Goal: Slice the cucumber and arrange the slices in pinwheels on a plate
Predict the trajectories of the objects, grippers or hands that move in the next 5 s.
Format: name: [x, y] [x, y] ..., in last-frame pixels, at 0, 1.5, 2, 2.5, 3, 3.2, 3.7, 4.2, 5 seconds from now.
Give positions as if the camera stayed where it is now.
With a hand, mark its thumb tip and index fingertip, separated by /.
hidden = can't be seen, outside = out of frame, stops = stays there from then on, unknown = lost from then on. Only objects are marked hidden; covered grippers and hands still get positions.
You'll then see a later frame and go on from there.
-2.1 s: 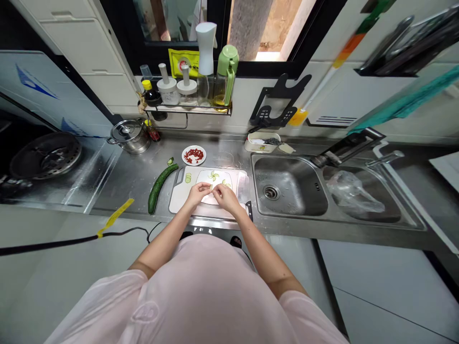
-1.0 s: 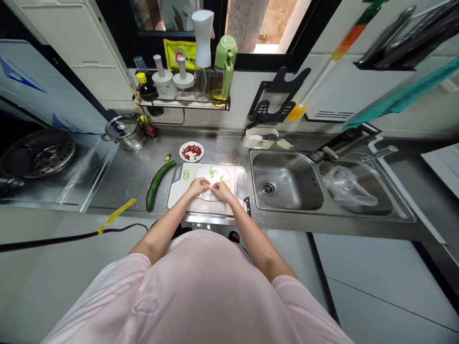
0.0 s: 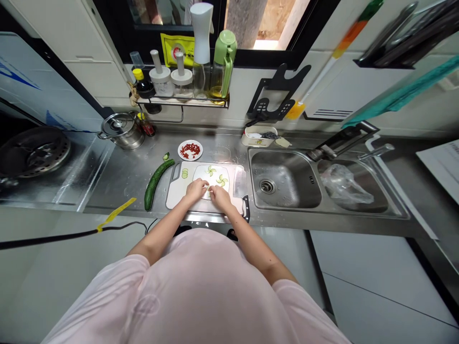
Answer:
thin cucumber slice: [184, 176] [184, 176] [184, 176] [184, 176] [184, 175] [184, 175] [201, 174] [208, 177] [206, 180]
left hand: [206, 189]/[209, 185] [208, 189]/[210, 187] [208, 189]/[209, 187] [185, 180]/[183, 177] [185, 177]/[183, 175] [185, 177]/[184, 175] [201, 175]/[197, 171] [203, 174]/[202, 171] [205, 178]/[204, 179]
right hand: [212, 192]/[210, 191] [212, 193]/[210, 191] [211, 194]/[210, 194] [216, 192]/[213, 190] [219, 194]/[216, 191] [219, 194]/[216, 192] [218, 179]/[215, 175] [212, 173]/[211, 176] [211, 177]/[210, 180]

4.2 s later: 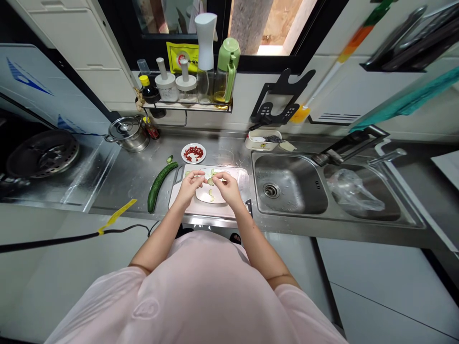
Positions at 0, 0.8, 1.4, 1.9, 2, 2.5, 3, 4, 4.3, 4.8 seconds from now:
thin cucumber slice: [210, 181] [208, 184] [209, 183] [210, 183] [210, 185] [211, 192] stops
left hand: [205, 177]/[205, 175] [208, 182]/[207, 183] [209, 183]/[205, 181] [210, 185]/[209, 176] [210, 186]/[210, 176] [211, 193]/[208, 192] [209, 195]/[209, 195] [208, 199]/[212, 198] stops
right hand: [214, 177]/[213, 180] [213, 181]/[212, 184] [211, 184]/[211, 186] [211, 186]/[213, 188] [211, 186]/[213, 188] [213, 192]/[215, 193] stops

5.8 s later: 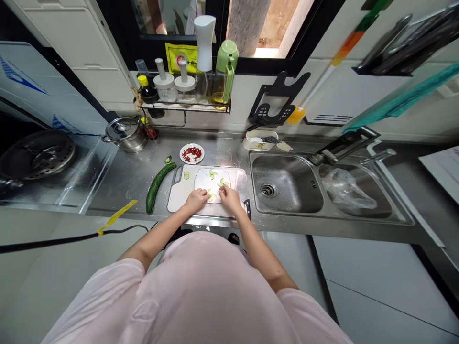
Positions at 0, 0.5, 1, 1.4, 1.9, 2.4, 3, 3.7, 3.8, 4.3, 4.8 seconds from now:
thin cucumber slice: [186, 176] [186, 176] [186, 176] [186, 176] [186, 176] [186, 174] [196, 171] [203, 176] stops
left hand: [207, 198]/[209, 198] [207, 198]/[209, 199] [208, 198]/[208, 200] [203, 193]/[207, 191] [185, 178]/[183, 177] [187, 177]/[186, 177] [196, 173]/[193, 170] [205, 179]/[203, 175] [205, 179]/[202, 174] [201, 172]/[205, 182] [203, 176]/[202, 174]
right hand: [221, 191]/[219, 191] [232, 195]/[230, 196] [232, 197]/[229, 198] [232, 197]/[230, 197] [234, 196]/[231, 196] [235, 195]/[233, 196] [223, 183]/[221, 183] [206, 177]/[205, 179] stops

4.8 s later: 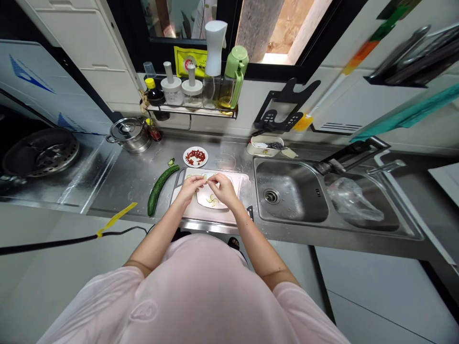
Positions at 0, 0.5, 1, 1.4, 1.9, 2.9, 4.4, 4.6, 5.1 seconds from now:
left hand: [206, 181]/[205, 179] [207, 181]/[205, 179] [207, 181]/[205, 179] [204, 182]/[207, 175] [201, 184]/[206, 181] [203, 185]/[205, 184] [203, 184]/[204, 183] [203, 184]/[205, 183] [192, 179]/[190, 175]

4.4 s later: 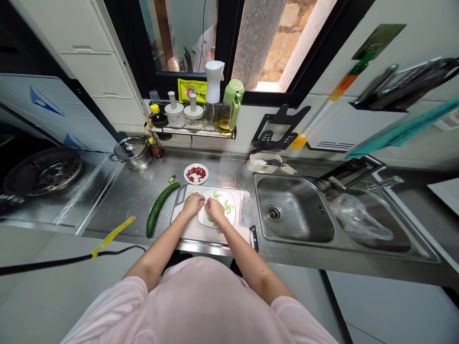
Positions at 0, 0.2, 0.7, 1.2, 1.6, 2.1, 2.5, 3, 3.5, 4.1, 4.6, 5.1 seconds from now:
thin cucumber slice: hidden hidden [189, 194] [189, 194] [189, 195] [194, 195] [205, 198] [212, 199] [213, 204] stops
left hand: [203, 202]/[205, 201] [203, 202]/[205, 201] [192, 196]/[190, 192] [191, 197]/[190, 195] [190, 196]/[188, 194] [193, 193]/[191, 192] [207, 200]/[204, 195] [211, 203]/[206, 195] [209, 200]/[222, 218] [211, 209]/[209, 206] [211, 208]/[205, 201] [212, 208]/[204, 198]
right hand: [207, 205]/[207, 205] [207, 205]/[207, 205] [214, 202]/[213, 203] [230, 213]/[228, 215] [233, 213]/[230, 214] [232, 215]/[230, 216] [223, 204]/[221, 200] [213, 200]/[211, 199] [217, 202]/[216, 206] [217, 206]/[216, 209] stops

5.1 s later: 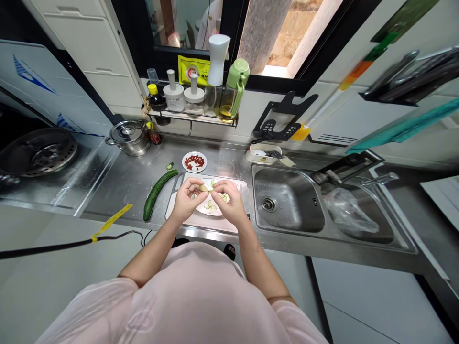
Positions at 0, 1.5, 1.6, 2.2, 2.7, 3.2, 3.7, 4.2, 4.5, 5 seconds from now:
left hand: [209, 194]/[202, 185] [201, 190]/[200, 186] [200, 192]/[200, 189] [198, 192]/[199, 191] [198, 192]/[199, 191] [199, 192]/[200, 192] [199, 192]/[201, 193] [198, 190]/[201, 189] [185, 183]/[186, 180] [187, 178]/[187, 175]
right hand: [213, 193]/[213, 197] [206, 189]/[208, 191] [206, 190]/[207, 192] [205, 191]/[206, 192] [205, 191]/[207, 190] [205, 191]/[206, 191] [206, 191]/[207, 191] [208, 187]/[209, 188] [228, 183]/[226, 183] [237, 202]/[236, 203]

